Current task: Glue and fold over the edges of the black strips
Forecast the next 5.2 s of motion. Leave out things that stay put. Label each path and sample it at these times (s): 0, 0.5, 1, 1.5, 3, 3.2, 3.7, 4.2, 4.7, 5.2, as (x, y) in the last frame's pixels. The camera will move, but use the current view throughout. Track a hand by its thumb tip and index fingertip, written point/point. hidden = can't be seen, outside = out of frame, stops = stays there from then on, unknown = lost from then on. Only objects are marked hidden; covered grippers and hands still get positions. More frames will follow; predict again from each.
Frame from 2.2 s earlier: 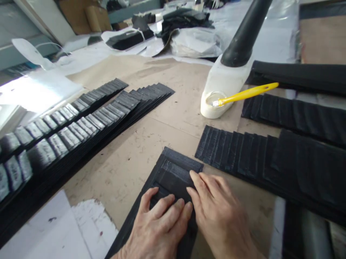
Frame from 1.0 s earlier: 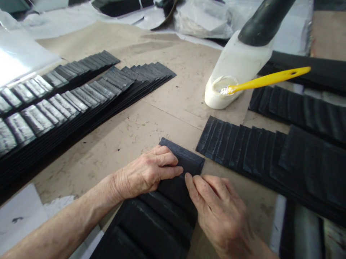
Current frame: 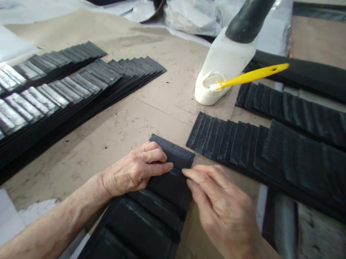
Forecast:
left hand: (159, 167)/(177, 168) (145, 157)/(163, 161) (133, 168)/(148, 164) (132, 168)/(148, 165) (177, 192)/(190, 181) (175, 187)/(180, 180) (174, 192)/(175, 189) (185, 187)/(193, 183) (182, 193)/(195, 185) (173, 182)/(182, 173)
right hand: (196, 178)/(184, 173) (177, 180)/(165, 163) (175, 176)/(153, 153) (176, 170)/(154, 157) (196, 209)/(189, 207) (193, 207)/(181, 202) (186, 214)/(174, 204) (195, 193)/(185, 194) (197, 195)/(184, 196) (196, 190)/(188, 196)

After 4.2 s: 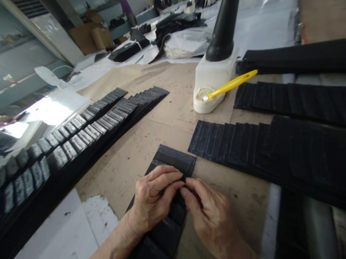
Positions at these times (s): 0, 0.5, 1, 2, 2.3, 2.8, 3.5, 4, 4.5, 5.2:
left hand: (180, 182)/(185, 178) (178, 187)/(187, 180) (172, 179)/(179, 172) (182, 184)/(185, 188) (181, 174)/(189, 171) (189, 174)/(187, 179) (182, 179)/(188, 179) (175, 167)/(179, 163) (174, 159)/(178, 155) (163, 154)/(178, 158)
right hand: (189, 188)/(182, 188) (191, 189)/(181, 191) (192, 186)/(186, 191) (191, 186)/(187, 195) (193, 185)/(189, 193) (193, 186)/(188, 193) (193, 184)/(189, 191) (194, 180)/(190, 191) (189, 160)/(184, 156) (189, 163)/(183, 158)

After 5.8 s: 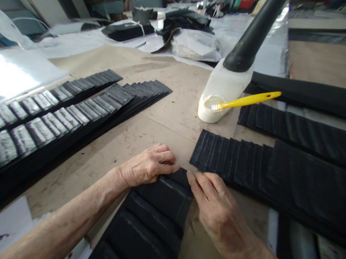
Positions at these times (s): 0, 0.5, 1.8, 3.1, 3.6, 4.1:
left hand: (167, 168)/(180, 171) (164, 167)/(179, 172) (148, 154)/(158, 159) (144, 178)/(144, 172) unknown
right hand: (198, 189)/(188, 174) (184, 175)/(176, 168) (170, 168)/(160, 157) unknown

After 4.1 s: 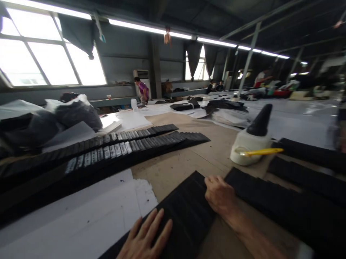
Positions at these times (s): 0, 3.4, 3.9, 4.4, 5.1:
fanned stack of black strips: (173, 223) (173, 223) outside outside outside

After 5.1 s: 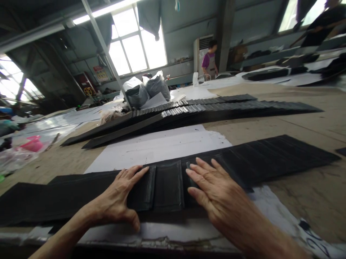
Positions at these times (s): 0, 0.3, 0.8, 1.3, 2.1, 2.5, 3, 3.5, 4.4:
fanned stack of black strips: (170, 186) (167, 185) (160, 187) (164, 186) (168, 184) (169, 185) (175, 182) (179, 184) (201, 177)
left hand: (139, 229)/(147, 169) (132, 228)/(141, 169) (122, 229)/(135, 171) (153, 227)/(157, 167) (159, 213)/(164, 165) (160, 212)/(166, 166) (168, 212)/(172, 164) (172, 211)/(178, 165) (193, 197)/(195, 160)
right hand: (193, 185)/(186, 172) (177, 199)/(165, 186) (180, 196)/(165, 179) (175, 199)/(164, 183) (201, 186)/(195, 174) (195, 188)/(193, 178) (198, 181)/(208, 188) (198, 179)/(205, 183) (228, 176)/(235, 173)

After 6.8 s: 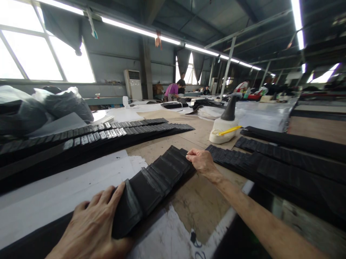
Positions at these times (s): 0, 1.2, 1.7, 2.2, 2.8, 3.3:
fanned stack of black strips: (127, 205) (121, 206) outside (68, 255) (76, 256) outside
left hand: (125, 230)/(124, 183) (116, 229)/(124, 179) unknown
right hand: (184, 156)/(187, 156) (184, 155)/(187, 154) (168, 203)/(174, 205) (203, 232)/(198, 240) (208, 239)/(200, 245) (175, 219)/(175, 211)

